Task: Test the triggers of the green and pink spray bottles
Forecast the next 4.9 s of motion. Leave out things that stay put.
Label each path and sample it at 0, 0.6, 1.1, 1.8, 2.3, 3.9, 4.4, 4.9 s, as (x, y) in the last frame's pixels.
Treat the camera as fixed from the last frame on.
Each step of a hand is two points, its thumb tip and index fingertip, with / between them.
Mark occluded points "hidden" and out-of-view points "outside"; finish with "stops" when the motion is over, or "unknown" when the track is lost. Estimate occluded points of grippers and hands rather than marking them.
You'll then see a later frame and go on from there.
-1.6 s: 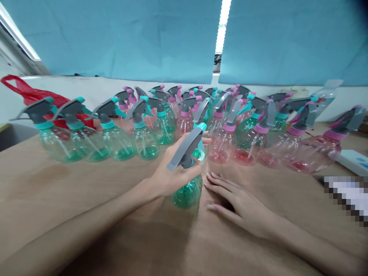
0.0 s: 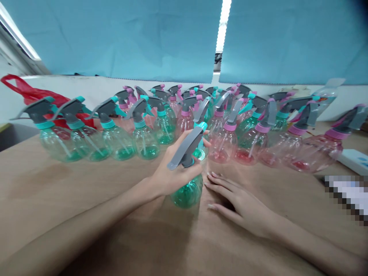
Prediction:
left hand: (196, 164)/(208, 143) (198, 161)/(202, 153) (198, 164)/(209, 141) (199, 166)/(211, 140) (200, 165)/(213, 142) (197, 165)/(208, 154) (198, 166)/(209, 152) (200, 166)/(211, 144)

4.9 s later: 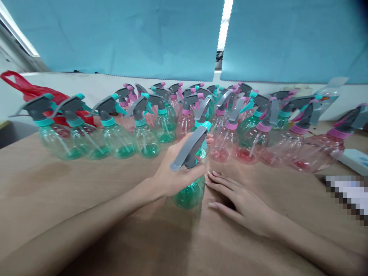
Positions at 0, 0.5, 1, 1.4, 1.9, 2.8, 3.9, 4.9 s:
green spray bottle: (189, 176) (189, 176) (189, 175) (189, 175) (189, 176) hidden (191, 179) (169, 144)

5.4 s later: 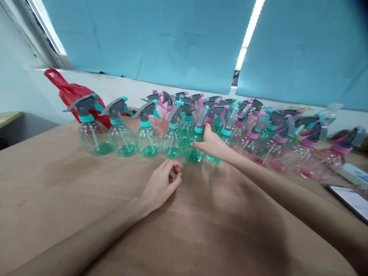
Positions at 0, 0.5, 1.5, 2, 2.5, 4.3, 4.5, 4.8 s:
green spray bottle: (196, 142) (199, 134) stops
green spray bottle: (223, 139) (223, 139) (226, 148) (236, 174) (230, 166) (233, 167) (235, 166) (236, 166)
left hand: (178, 174)/(181, 172) (177, 174)/(181, 170) (207, 165)/(202, 158) (257, 157)/(254, 146) (240, 153)/(246, 139) (241, 155)/(244, 151) (241, 155)/(245, 147) (244, 155)/(248, 147)
right hand: (192, 143)/(198, 124) (230, 151)/(228, 148) (222, 150)/(227, 144) (229, 197)/(229, 162) (241, 205)/(230, 176) (244, 206)/(233, 175) (244, 202)/(233, 175) unknown

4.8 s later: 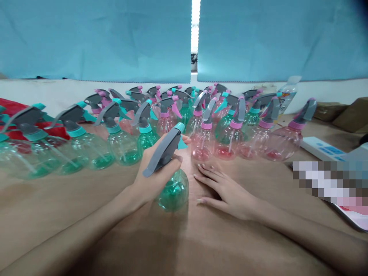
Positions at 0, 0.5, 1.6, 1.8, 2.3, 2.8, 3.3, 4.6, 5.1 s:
left hand: (180, 159)/(184, 148) (180, 157)/(188, 144) (182, 158)/(188, 141) (181, 160)/(183, 153) (178, 160)/(182, 154) (178, 158)/(181, 149) (178, 158)/(182, 148) (176, 160)/(175, 156) unknown

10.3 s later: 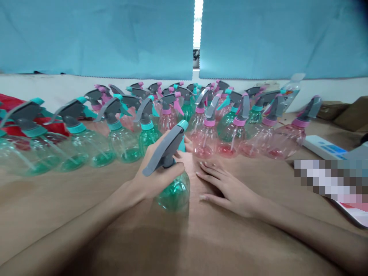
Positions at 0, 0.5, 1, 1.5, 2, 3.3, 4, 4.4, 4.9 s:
green spray bottle: (171, 174) (174, 177) (165, 172) (174, 143) (175, 137) (180, 131) stops
pink spray bottle: (206, 135) (206, 135) (206, 135) (206, 135) (206, 135) (215, 160) (180, 181) (169, 169) (169, 169)
left hand: (182, 163)/(189, 145) (194, 160)/(190, 129) (155, 164)/(150, 140) (150, 189)/(154, 182) (154, 186)/(158, 181) (205, 170)/(200, 153) (189, 162)/(194, 151) (176, 149)/(184, 136) (176, 150)/(183, 140)
right hand: (202, 201)/(195, 173) (194, 202)/(189, 167) (169, 181)/(175, 153) (180, 150)/(185, 140) (184, 149)/(181, 129) (207, 166)/(215, 147) (187, 219)/(188, 169) (199, 205)/(196, 175) (199, 202)/(196, 176)

